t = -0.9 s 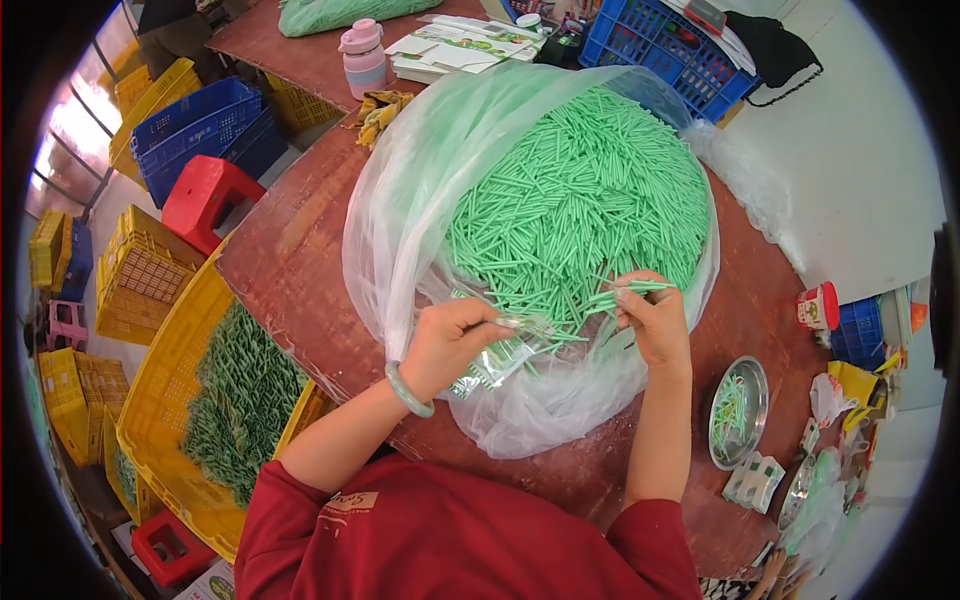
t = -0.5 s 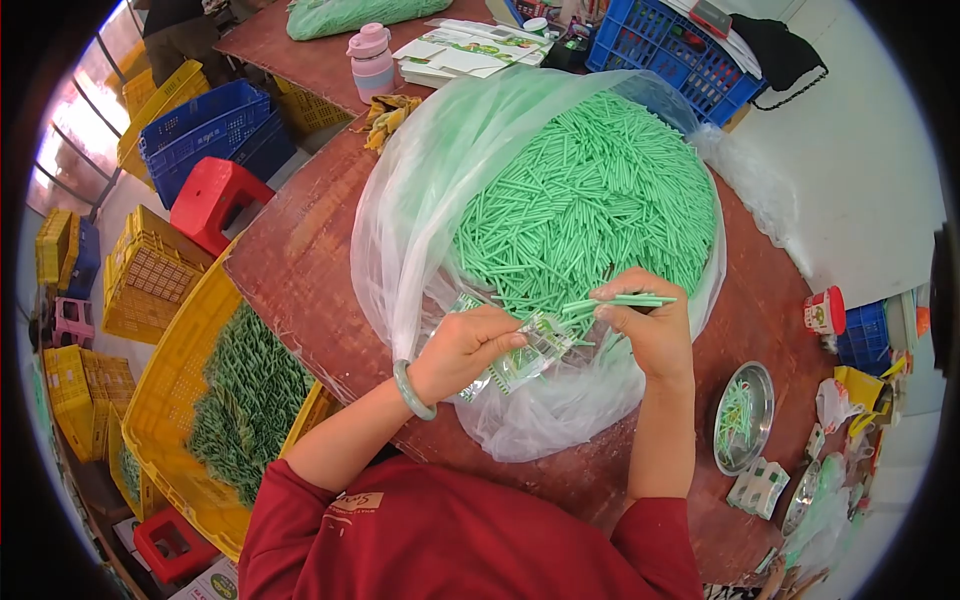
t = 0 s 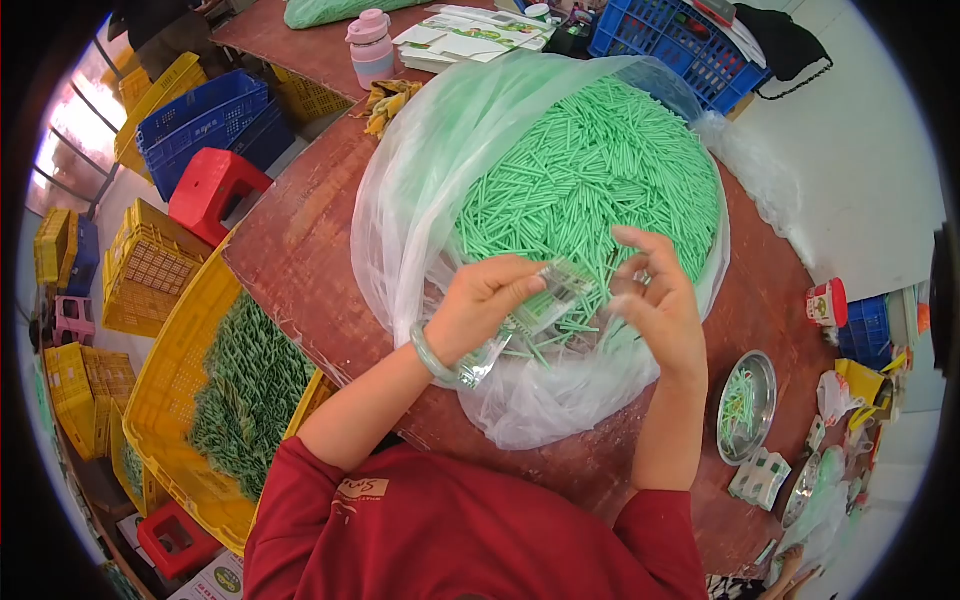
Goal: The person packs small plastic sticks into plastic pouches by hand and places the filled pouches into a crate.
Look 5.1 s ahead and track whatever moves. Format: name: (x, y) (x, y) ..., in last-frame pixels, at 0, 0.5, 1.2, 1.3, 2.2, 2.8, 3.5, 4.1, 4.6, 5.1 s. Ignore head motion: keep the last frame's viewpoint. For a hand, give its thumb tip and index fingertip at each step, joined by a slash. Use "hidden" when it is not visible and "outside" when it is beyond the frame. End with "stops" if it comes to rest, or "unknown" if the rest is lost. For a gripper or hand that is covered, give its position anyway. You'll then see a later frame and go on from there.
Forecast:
clear printed plastic pouch: (549, 295) (515, 282) (522, 315) (520, 317) (528, 309) hidden hidden hidden hidden hidden
small bunch of green plastic sticks: (546, 301) (512, 289) hidden hidden hidden hidden hidden hidden hidden hidden
left hand: (539, 285)/(551, 276) (502, 261)/(509, 249) (516, 297)/(527, 297) (517, 297)/(528, 297) (515, 282)/(529, 290) (320, 335)/(327, 320) (244, 428)/(247, 423) (219, 348)/(219, 349) (457, 336)/(443, 320) (455, 322)/(449, 316)
right hand: (604, 293)/(613, 254) (596, 309)/(597, 293) (602, 310)/(605, 300) (597, 312)/(602, 301) (552, 303)/(563, 250) (454, 297)/(424, 242) (606, 248)/(602, 215) (633, 283)/(633, 256) (649, 310)/(648, 288) (590, 302)/(588, 282)

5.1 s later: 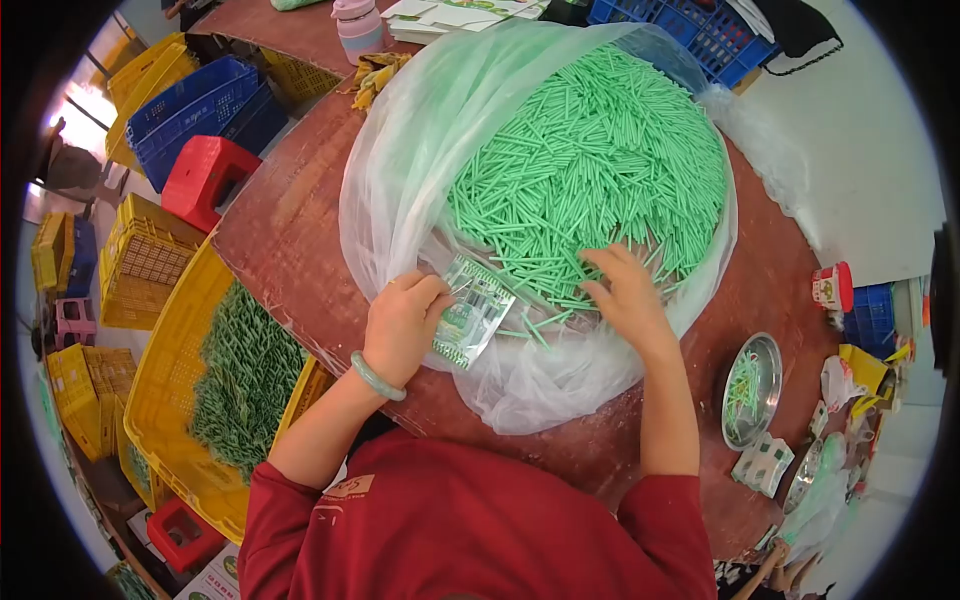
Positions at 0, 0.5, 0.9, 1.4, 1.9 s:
clear printed plastic pouch: (470, 312) (470, 312) (465, 312) (478, 285) (471, 290)
right hand: (591, 279)/(589, 258) (597, 280)/(574, 257) (601, 284)/(591, 279) (589, 300)/(586, 284) (593, 298)/(583, 282)

